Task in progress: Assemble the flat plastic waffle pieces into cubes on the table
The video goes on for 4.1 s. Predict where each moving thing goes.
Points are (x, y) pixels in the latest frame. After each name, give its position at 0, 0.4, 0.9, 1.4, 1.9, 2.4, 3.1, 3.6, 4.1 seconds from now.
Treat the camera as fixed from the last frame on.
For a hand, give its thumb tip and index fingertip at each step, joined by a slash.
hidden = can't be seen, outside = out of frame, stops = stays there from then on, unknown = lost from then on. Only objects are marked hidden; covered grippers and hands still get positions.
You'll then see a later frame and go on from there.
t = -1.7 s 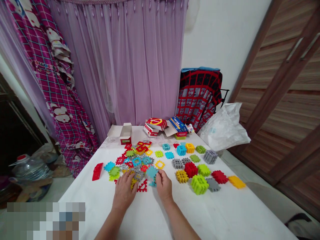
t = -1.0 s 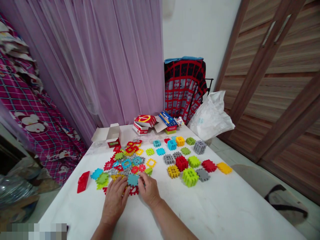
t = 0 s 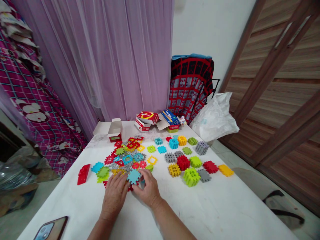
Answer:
light blue solid square waffle piece: (134, 177) (135, 174) (144, 167) (138, 173) (137, 173) (138, 171) (142, 169) (155, 166) (154, 158)
left hand: (128, 184)/(129, 176) (130, 181)/(131, 173) (133, 176)/(134, 170) (132, 175)/(133, 170) (130, 173)/(131, 171) (129, 173)/(131, 171) (130, 173)/(131, 172) (130, 172)/(132, 172) (125, 171)/(128, 170)
right hand: (136, 185)/(137, 171) (138, 182)/(139, 169) (145, 174)/(149, 168) (141, 179)/(142, 174) (139, 180)/(140, 174) (141, 179)/(142, 174) (144, 176)/(146, 169) (157, 171)/(159, 168) (154, 162)/(157, 159)

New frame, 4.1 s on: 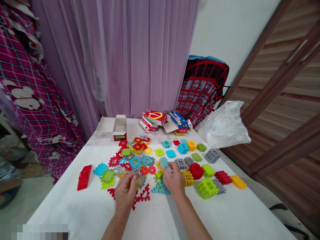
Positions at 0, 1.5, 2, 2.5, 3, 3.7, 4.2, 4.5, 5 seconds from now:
light blue solid square waffle piece: (164, 163) (140, 181) (141, 181) (141, 181) (141, 181) (144, 184) (147, 181) (165, 156) (165, 160)
right hand: (165, 168)/(167, 164) (147, 183)/(147, 171) (188, 170)/(183, 170) (186, 171)/(181, 173) (185, 172)/(181, 174) (155, 190)/(152, 174) (145, 189)/(148, 175) (160, 157)/(168, 154) (161, 160)/(169, 159)

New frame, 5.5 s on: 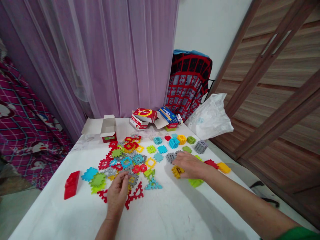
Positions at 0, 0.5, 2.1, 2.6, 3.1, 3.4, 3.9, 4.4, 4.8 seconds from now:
stack of yellow waffle pieces: (178, 171) (177, 172) (163, 168) stops
left hand: (127, 177)/(127, 174) (127, 177)/(127, 174) (128, 177)/(128, 174) (142, 182)/(142, 173) (158, 166)/(157, 161) (157, 168)/(159, 162) (158, 166)/(162, 160) (158, 165)/(161, 160) (143, 171)/(158, 168)
right hand: (181, 174)/(175, 167) (181, 176)/(172, 168) (167, 172)/(159, 162) (173, 175)/(169, 165) (173, 171)/(168, 165) (172, 172)/(166, 164) (172, 172)/(166, 164) (172, 172)/(167, 162) (172, 172)/(168, 162)

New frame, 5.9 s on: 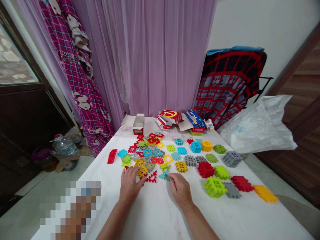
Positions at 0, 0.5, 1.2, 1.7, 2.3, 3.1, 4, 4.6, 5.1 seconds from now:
yellow open-frame waffle piece: (142, 172) (144, 167) (164, 176) (168, 183) (166, 171) (182, 163) stops
left hand: (142, 177)/(140, 169) (143, 170)/(141, 167) (161, 174)/(159, 171) (167, 180)/(164, 181) (165, 172)/(160, 176) (146, 167)/(143, 164) (135, 171)/(134, 166) stops
right hand: (173, 179)/(168, 178) (171, 178)/(167, 176) (169, 175)/(167, 174) (173, 176)/(168, 170) (168, 179)/(170, 169) (181, 169)/(187, 166) stops

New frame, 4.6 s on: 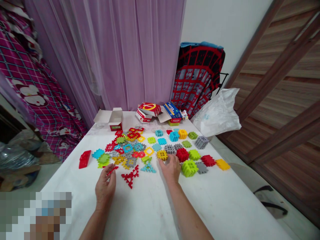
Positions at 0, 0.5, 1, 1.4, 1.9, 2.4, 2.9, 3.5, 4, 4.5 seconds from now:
yellow solid square waffle piece: hidden hidden hidden hidden (129, 163) (129, 163) (129, 163) (129, 164) (127, 162) (143, 166)
left hand: (114, 171)/(113, 165) (114, 171)/(113, 165) (132, 179)/(126, 166) (133, 162)/(127, 153) (121, 171)/(122, 167) (126, 165)/(125, 159) (123, 159)/(119, 154) (130, 167)/(126, 161) (122, 161)/(123, 161) (141, 162)/(139, 162)
right hand: (161, 158)/(167, 156) (161, 158)/(167, 155) (163, 157)/(168, 154) (156, 165)/(154, 164) (144, 170)/(139, 167) (145, 170)/(141, 170) (146, 169)/(141, 170) (146, 170)/(141, 170) (146, 169)/(141, 169) (148, 164)/(146, 163)

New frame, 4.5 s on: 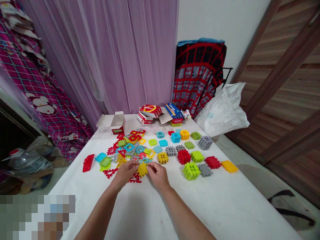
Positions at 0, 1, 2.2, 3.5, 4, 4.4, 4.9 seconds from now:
yellow solid square waffle piece: (142, 169) (142, 167) (149, 135) stops
red square waffle piece with hole: hidden hidden hidden (133, 137) (140, 158) (138, 165) (138, 164)
left hand: (140, 166)/(139, 165) (139, 175)/(139, 162) (114, 164)/(112, 158) (113, 163)/(112, 158) (127, 165)/(127, 160) (136, 165)/(137, 167) (134, 164)/(133, 167)
right hand: (148, 167)/(146, 166) (146, 173)/(146, 159) (150, 140)/(150, 132) (131, 140)/(134, 135) (142, 153)/(139, 160) (141, 160)/(140, 165) (142, 171)/(139, 157)

